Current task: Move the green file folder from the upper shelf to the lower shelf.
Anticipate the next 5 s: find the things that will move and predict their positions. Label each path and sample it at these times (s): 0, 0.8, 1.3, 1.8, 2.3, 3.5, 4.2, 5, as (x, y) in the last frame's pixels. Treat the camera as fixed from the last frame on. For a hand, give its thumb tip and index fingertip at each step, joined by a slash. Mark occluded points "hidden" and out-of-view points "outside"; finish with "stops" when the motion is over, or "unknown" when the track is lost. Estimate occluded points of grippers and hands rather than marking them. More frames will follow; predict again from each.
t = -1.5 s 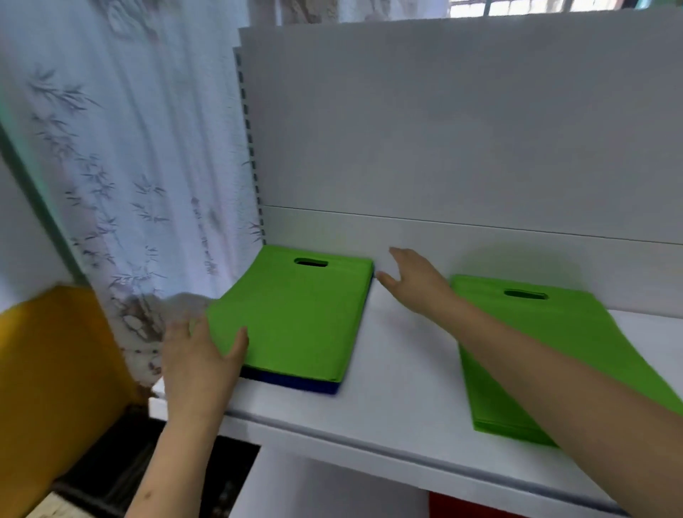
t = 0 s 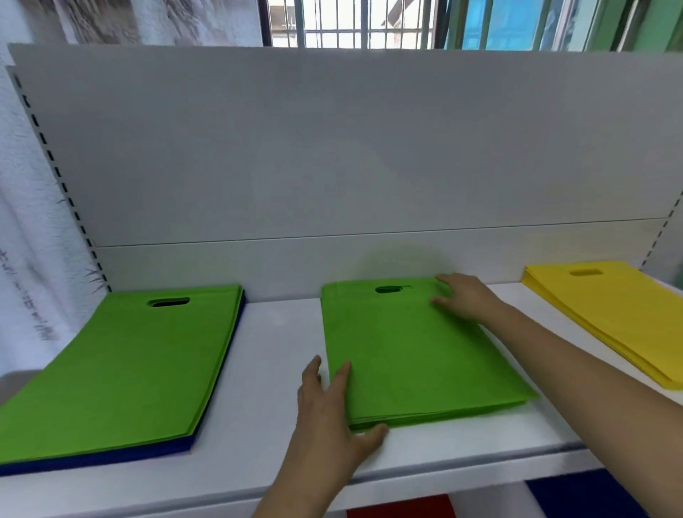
green non-woven bag: (411, 347) (373, 350) (373, 350) (373, 350) hidden hidden hidden hidden
green non-woven bag: (128, 368) (128, 368) (124, 370) (203, 326) (401, 347) (312, 363) (312, 363) hidden
green non-woven bag: hidden hidden hidden (92, 379) (92, 379) (92, 379) (194, 320) (414, 346)
left hand: (391, 419)/(349, 353) (194, 365)/(176, 344) (73, 431)/(47, 429) (167, 369)/(157, 334) (387, 406)/(360, 356) (30, 440)/outside (105, 376)/(93, 349) (395, 425)/(375, 376)
right hand: (431, 300)/(438, 281) (324, 280)/(338, 261) (205, 321)/(216, 305) (294, 266)/(295, 266) (437, 291)/(432, 276) (204, 306)/(221, 277) (269, 261)/(267, 256) (433, 293)/(431, 262)

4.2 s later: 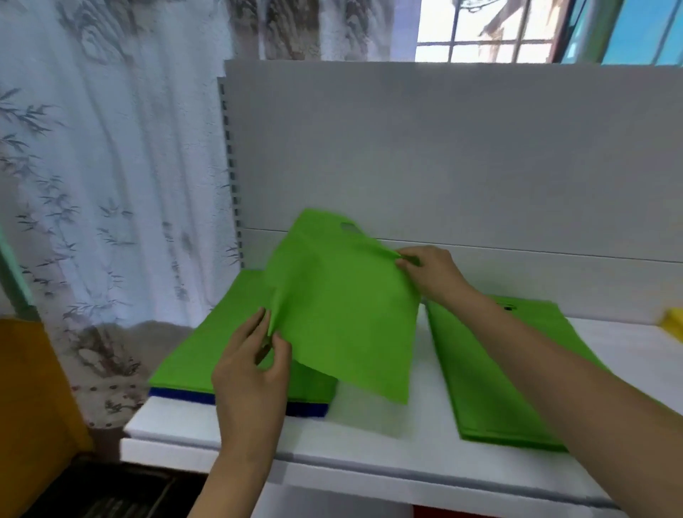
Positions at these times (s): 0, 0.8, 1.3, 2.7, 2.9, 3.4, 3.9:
green non-woven bag: (344, 302) (537, 371) (519, 379) (519, 379) (519, 379) hidden hidden
green non-woven bag: (213, 342) (213, 342) (213, 342) (384, 294) (471, 317) (534, 371) (526, 375)
left hand: (276, 336)/(267, 312) (533, 445)/(505, 391) (511, 421)/(454, 341) (338, 329)/(318, 295) (425, 349)/(409, 324) (524, 438)/(475, 367) (420, 363)/(396, 330)
right hand: (397, 261)/(392, 256) (556, 319)/(554, 286) (515, 301)/(530, 269) (470, 272)/(465, 269) (545, 294)/(541, 279) (564, 331)/(554, 309) (465, 294)/(478, 273)

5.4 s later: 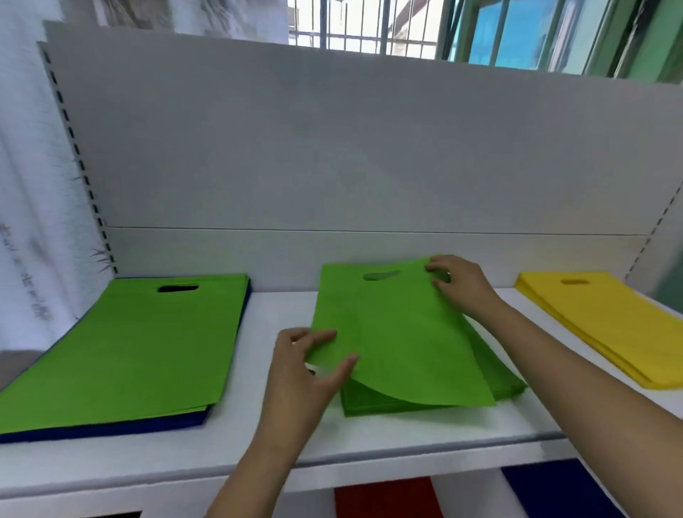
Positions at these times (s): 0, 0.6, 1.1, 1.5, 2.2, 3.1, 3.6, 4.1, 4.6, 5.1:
green non-woven bag: (397, 333) (413, 338) (385, 338) (385, 338) (385, 338) hidden hidden hidden hidden hidden
green non-woven bag: (139, 347) (139, 347) (139, 347) (139, 347) (235, 296) (414, 335) (378, 340) stops
green non-woven bag: hidden hidden hidden hidden (122, 356) (122, 356) (122, 356) (173, 343) (252, 291) (374, 296)
left hand: (355, 357)/(337, 331) (406, 400)/(362, 332) (263, 344)/(246, 317) (91, 395)/(49, 398) (181, 333)/(172, 301) (402, 395)/(383, 346) (238, 349)/(220, 326) (80, 408)/(63, 406) (186, 345)/(169, 301) (311, 330)/(317, 308)
right hand: (435, 281)/(428, 267) (439, 297)/(439, 293) (364, 275)/(379, 259) (226, 303)/(239, 278) (308, 249)/(307, 249) (432, 296)/(432, 273) (317, 280)/(323, 257) (230, 310)/(243, 307) (320, 255)/(317, 254) (443, 273)/(437, 262)

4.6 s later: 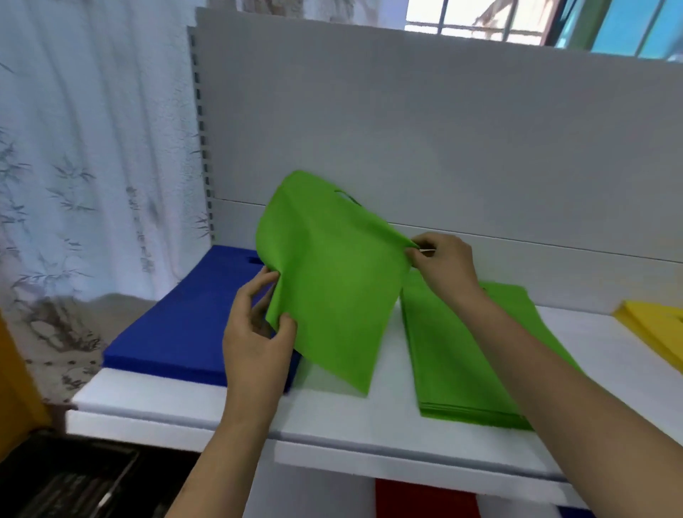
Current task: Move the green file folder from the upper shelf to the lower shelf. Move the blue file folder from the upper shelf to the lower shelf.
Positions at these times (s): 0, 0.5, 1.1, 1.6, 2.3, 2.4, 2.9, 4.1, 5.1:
green non-woven bag: (333, 276) (454, 300) (486, 354) (473, 348) stops
blue non-woven bag: (192, 315) (192, 315) (192, 315) (192, 315) (192, 315) (192, 315) (192, 315) (481, 335) outside
left hand: (286, 316)/(279, 274) (403, 324)/(413, 303) (489, 420)/(463, 344) (496, 375)/(432, 318) (439, 330)/(418, 305) (389, 319)/(376, 295) (195, 335)/(152, 324) (423, 354)/(429, 312) outside
right hand: (409, 249)/(405, 248) (538, 287)/(533, 274) (541, 311)/(537, 294) (535, 330)/(549, 325) (507, 328)/(530, 318) (474, 314)/(500, 295) (289, 280)/(310, 256) outside/(682, 342) outside

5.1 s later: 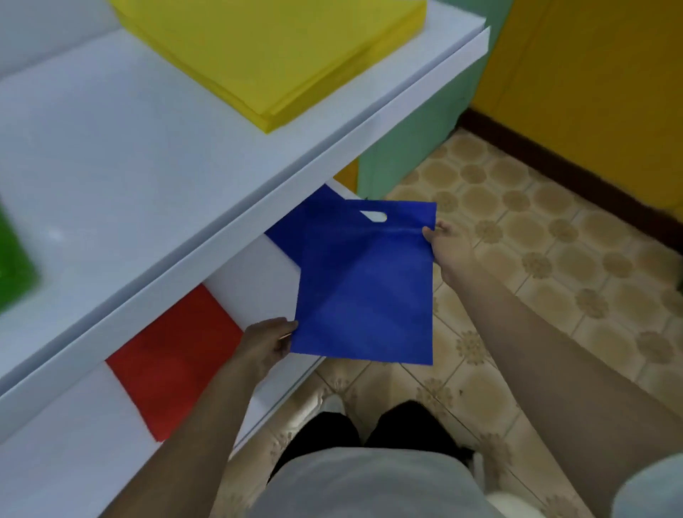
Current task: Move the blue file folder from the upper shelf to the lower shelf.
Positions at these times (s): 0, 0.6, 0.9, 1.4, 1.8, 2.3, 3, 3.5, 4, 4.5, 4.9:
blue non-woven bag: (366, 283) (333, 239) (326, 230) (319, 229) (321, 228) (282, 216) stops
blue non-woven bag: outside outside outside outside outside outside outside outside hidden outside (323, 336)
left hand: (296, 326)/(293, 325) (344, 291)/(344, 289) (345, 279)/(344, 277) (337, 271)/(305, 278) (339, 267)/(312, 265) (221, 420)/(184, 429) unknown
right hand: (422, 228)/(415, 226) (365, 200)/(373, 205) (383, 226)/(390, 236) (374, 236)/(374, 221) (373, 226)/(373, 211) (133, 443)/(105, 415) unknown

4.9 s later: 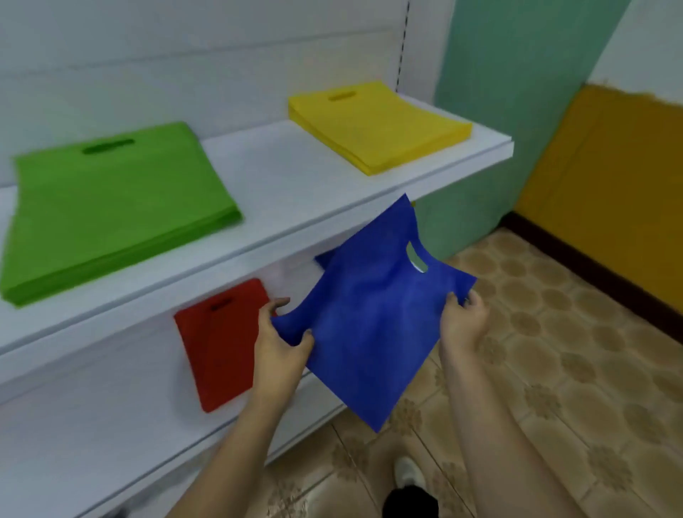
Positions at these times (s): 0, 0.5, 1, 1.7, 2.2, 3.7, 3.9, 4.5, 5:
blue non-woven bag: (376, 310) (408, 309) (382, 277) (373, 271) (375, 269) hidden hidden hidden outside
left hand: (312, 331)/(293, 303) (353, 336)/(345, 331) (366, 319)/(367, 316) (356, 302)/(352, 303) (376, 305)/(354, 290) outside outside outside outside
right hand: (450, 295)/(444, 294) (445, 274)/(438, 271) (394, 248)/(399, 250) (419, 281)/(421, 279) (411, 281)/(417, 273) outside outside outside (108, 183)/(142, 177)

